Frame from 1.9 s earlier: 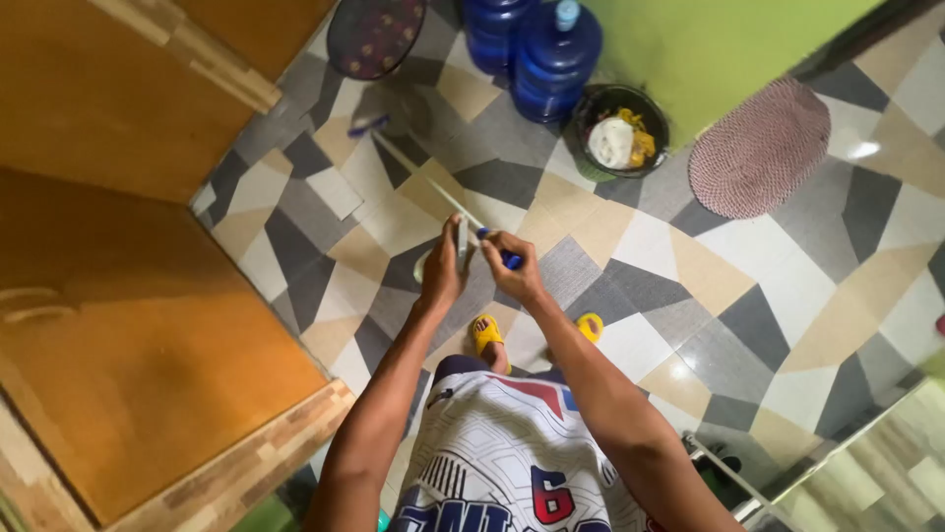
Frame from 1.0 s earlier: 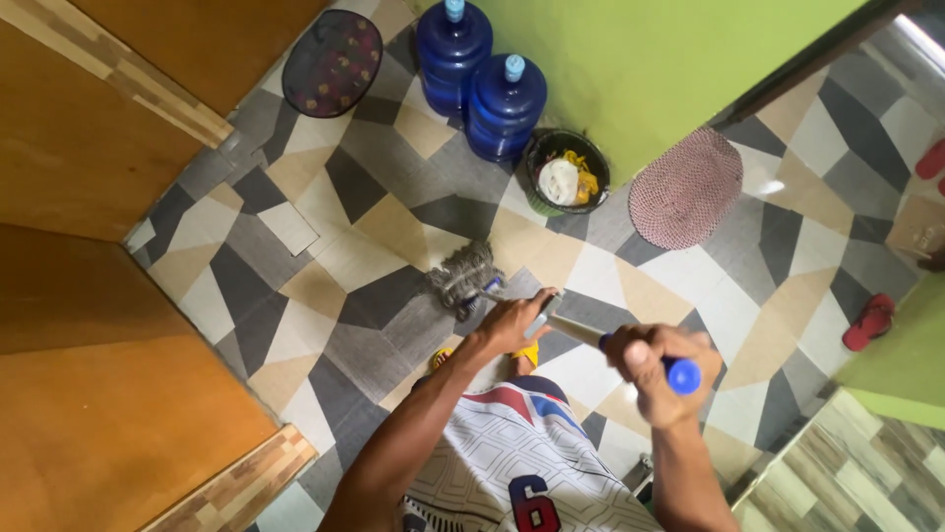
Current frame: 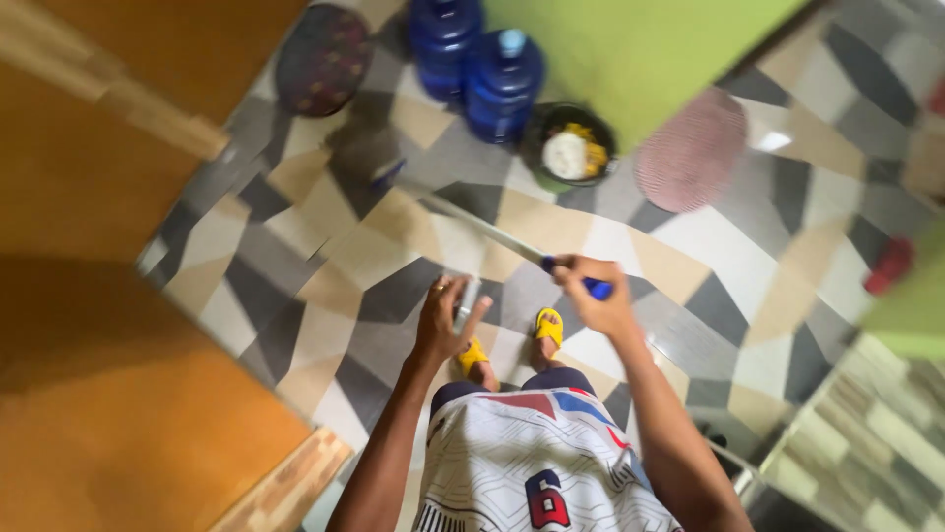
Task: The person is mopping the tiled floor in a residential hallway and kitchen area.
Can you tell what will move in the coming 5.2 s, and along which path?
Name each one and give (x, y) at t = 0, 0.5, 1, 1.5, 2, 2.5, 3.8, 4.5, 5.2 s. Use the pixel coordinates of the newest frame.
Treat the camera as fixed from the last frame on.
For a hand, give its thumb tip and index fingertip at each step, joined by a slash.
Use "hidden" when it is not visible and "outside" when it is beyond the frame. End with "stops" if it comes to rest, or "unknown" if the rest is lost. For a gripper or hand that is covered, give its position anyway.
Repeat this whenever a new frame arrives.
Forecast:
string mop with blue grip: (470, 220) (642, 287) (761, 297) (761, 292) (724, 258) (712, 249) (749, 253) (733, 240) (714, 235)
clear spray bottle with grey trigger: (458, 310) (694, 330) (800, 338) (924, 347) (933, 309) (939, 296) (796, 388) outside (933, 271)
left hand: (486, 302)/(470, 280) (726, 348)/(726, 329) (828, 375)/(836, 324) (833, 314)/(891, 284) (809, 270)/(859, 238) (819, 260)/(864, 233) (834, 277)/(882, 255) (818, 259)/(862, 238) (813, 242)/(850, 221)
right hand: (562, 272)/(567, 288) (782, 338)/(818, 294) (762, 334)/(790, 314) (934, 305)/(942, 314) outside outside (838, 360)/(827, 373) outside outside

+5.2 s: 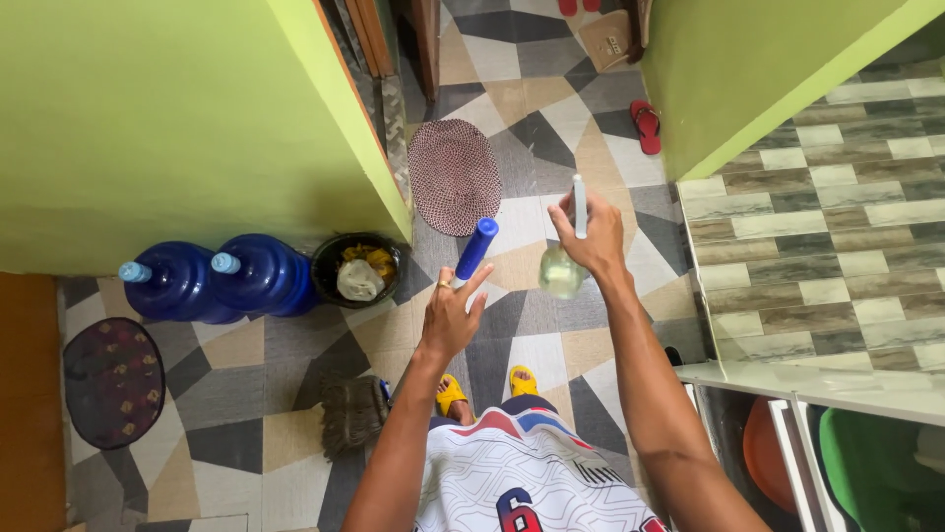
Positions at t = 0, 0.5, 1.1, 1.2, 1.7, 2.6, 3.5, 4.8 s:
string mop with blue grip: (412, 365) (416, 365) (416, 366) (416, 366) (413, 369) (391, 379) (344, 376) (595, 117)
clear spray bottle with grey trigger: (565, 253) (577, 250) (581, 267) (584, 269) (588, 284) (459, 348) (377, 389) (574, 172)
left hand: (484, 297)/(489, 265) (487, 297)/(492, 265) (487, 299)/(492, 267) (488, 298)/(493, 268) (487, 300)/(492, 271) (477, 343)/(462, 328) (391, 372)/(381, 357) (593, 181)/(600, 169)
right hand: (550, 210)/(563, 207) (562, 210)/(573, 209) (565, 222)/(574, 223) (566, 229)/(573, 233) (571, 247)/(578, 250) (429, 387)/(442, 305) (356, 305)/(392, 322) (651, 144)/(643, 158)

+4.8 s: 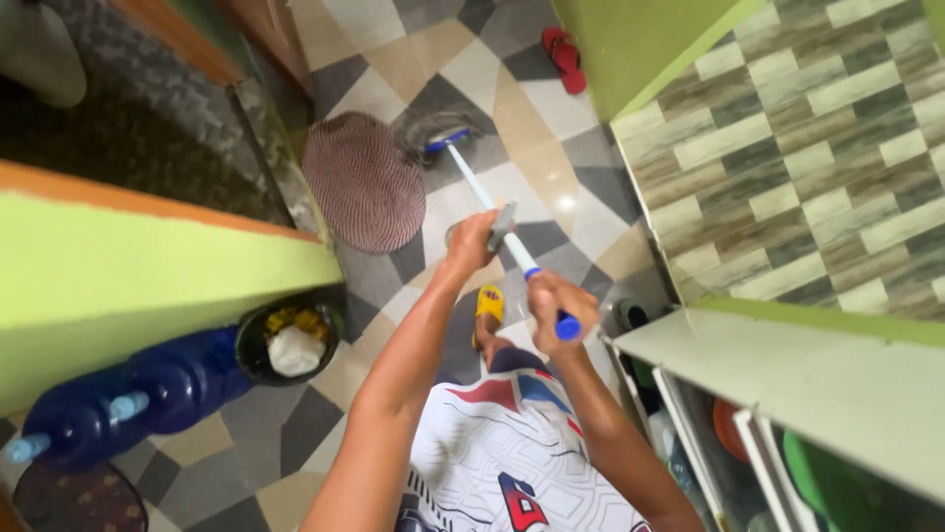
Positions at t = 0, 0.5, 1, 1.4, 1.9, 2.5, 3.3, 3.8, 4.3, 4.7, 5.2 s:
string mop with blue grip: (480, 195) (499, 117) outside outside outside (473, 25) outside outside (464, 8) outside outside
clear spray bottle with grey trigger: (480, 232) (510, 181) outside outside (365, 8) (471, 88) outside outside (464, 81) outside outside
left hand: (505, 236)/(509, 222) (525, 187)/(529, 162) outside outside (388, 8)/outside (487, 97)/(487, 86) outside outside (484, 85)/(482, 78) (411, 7)/outside outside
right hand: (548, 289)/(542, 299) (600, 131)/(603, 174) outside outside outside outside outside outside outside outside outside

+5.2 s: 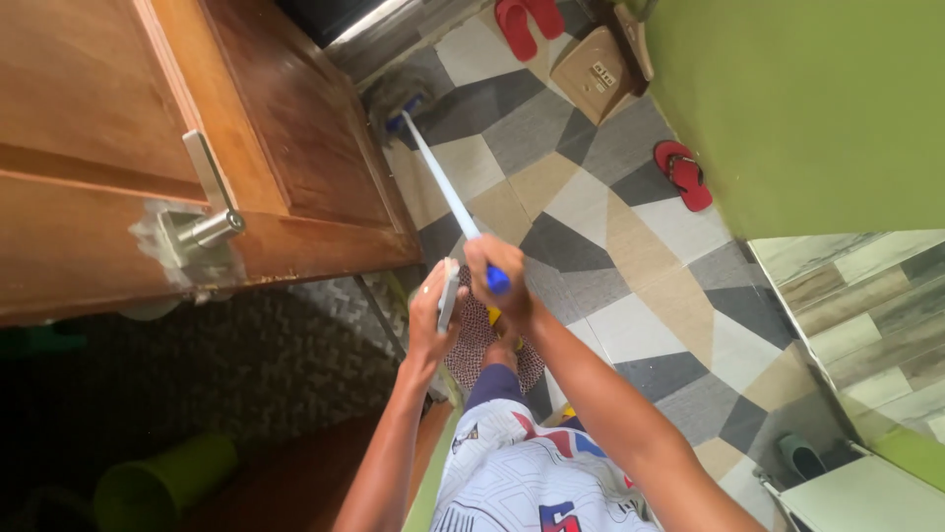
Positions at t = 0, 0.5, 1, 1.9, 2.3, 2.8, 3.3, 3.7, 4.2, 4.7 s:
string mop with blue grip: (443, 183) (552, 279) (764, 517) (655, 220) (597, 57) (642, 175) (745, 531) (717, 471) (713, 306) (688, 524)
clear spray bottle with grey trigger: (442, 301) (526, 324) (705, 460) (587, 246) (525, 217) (580, 243) (675, 469) (656, 425) (656, 304) (634, 476)
left hand: (463, 288)/(456, 265) (552, 316)/(546, 289) (726, 472)/(732, 457) (607, 260)/(619, 224) (542, 210)/(546, 180) (594, 247)/(605, 219) (693, 484)/(708, 472) (666, 438)/(669, 431) (665, 321)/(690, 303) (638, 490)/(648, 480)
right hand: (472, 250)/(472, 254) (621, 334)/(616, 350) outside (788, 308)/(766, 322) (632, 125)/(628, 138) (688, 252)/(679, 268) outside outside (753, 468)/(723, 480) outside

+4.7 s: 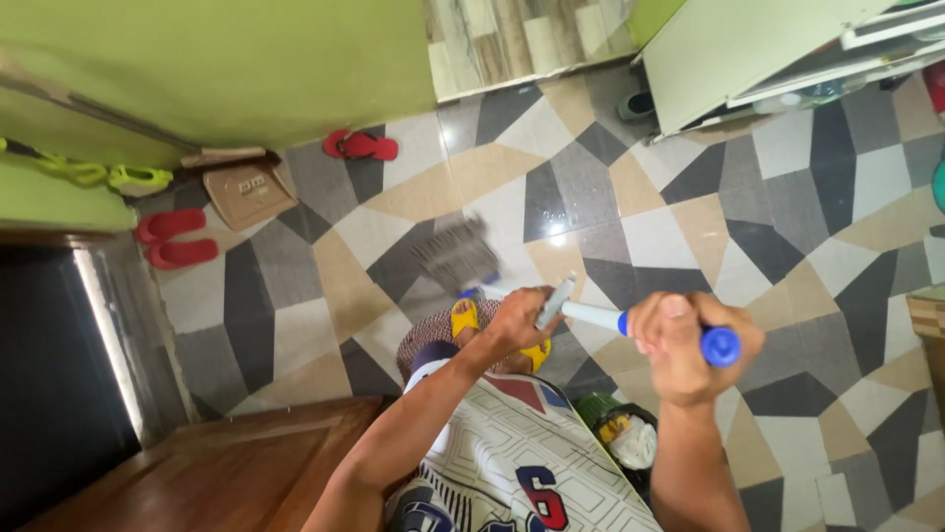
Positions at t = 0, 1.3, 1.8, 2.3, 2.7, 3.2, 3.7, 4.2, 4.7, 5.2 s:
string mop with blue grip: (554, 304) (573, 309) (541, 228) (652, 289) (718, 345) (625, 231) (675, 271) (764, 367) (718, 235) (716, 191)
clear spray bottle with grey trigger: (546, 309) (548, 306) (514, 252) (605, 282) (654, 337) (564, 259) (622, 274) (695, 349) (651, 263) (652, 213)
left hand: (557, 311)/(554, 297) (570, 316)/(565, 301) (523, 264)/(535, 235) (620, 292)/(620, 270) (677, 356)/(672, 342) (581, 272)/(590, 254) (633, 276)/(641, 259) (719, 366)/(705, 360) (663, 276)/(680, 253) (656, 224)/(663, 207)
right hand: (680, 305)/(667, 347) (648, 272)/(646, 321) (583, 322)/(586, 343) (804, 361)/(789, 389) (850, 352)/(832, 388) (687, 317)/(679, 335) (820, 351)/(803, 378) (924, 384)/(902, 414) (803, 320)/(782, 331) (831, 271)/(818, 291)

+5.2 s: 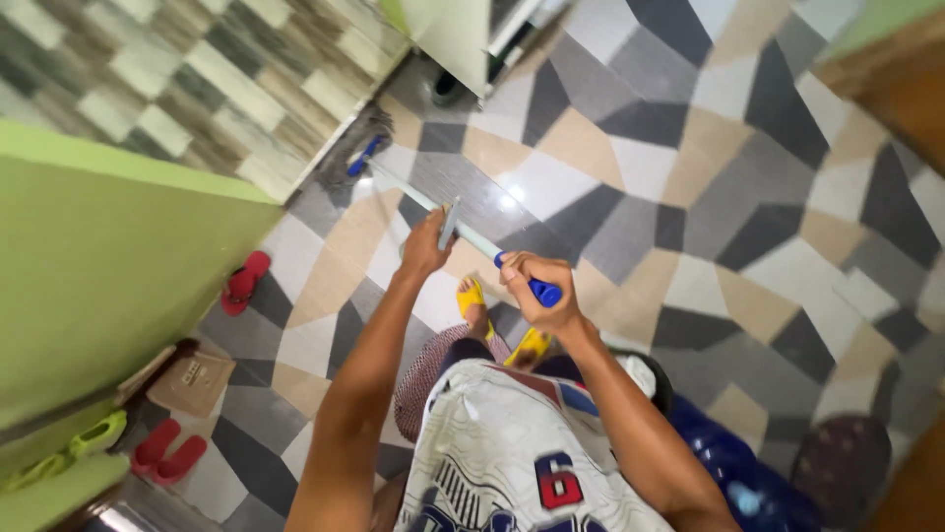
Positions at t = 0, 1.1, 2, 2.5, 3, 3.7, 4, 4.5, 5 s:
string mop with blue grip: (436, 211) (657, 276) (605, 232) (696, 301) (541, 226) (482, 248) (590, 367) (553, 421) (331, 307)
clear spray bottle with grey trigger: (440, 232) (614, 276) (570, 238) (538, 237) (505, 235) (473, 256) (568, 342) (539, 384) (353, 316)
left hand: (450, 238)/(447, 219) (618, 297)/(636, 281) (582, 245)/(579, 225) (676, 321)/(688, 306) (523, 246)/(527, 222) (484, 267)/(486, 237) (582, 353)/(587, 342) (545, 401)/(560, 386) (362, 320)/(354, 288)
right hand: (512, 268)/(518, 289) (782, 329)/(787, 366) (742, 272)/(725, 297) (761, 308)/(774, 345) (637, 271)/(645, 302) (559, 323)/(553, 340) (712, 451)/(699, 491) (551, 521)/outside (359, 404)/(366, 417)

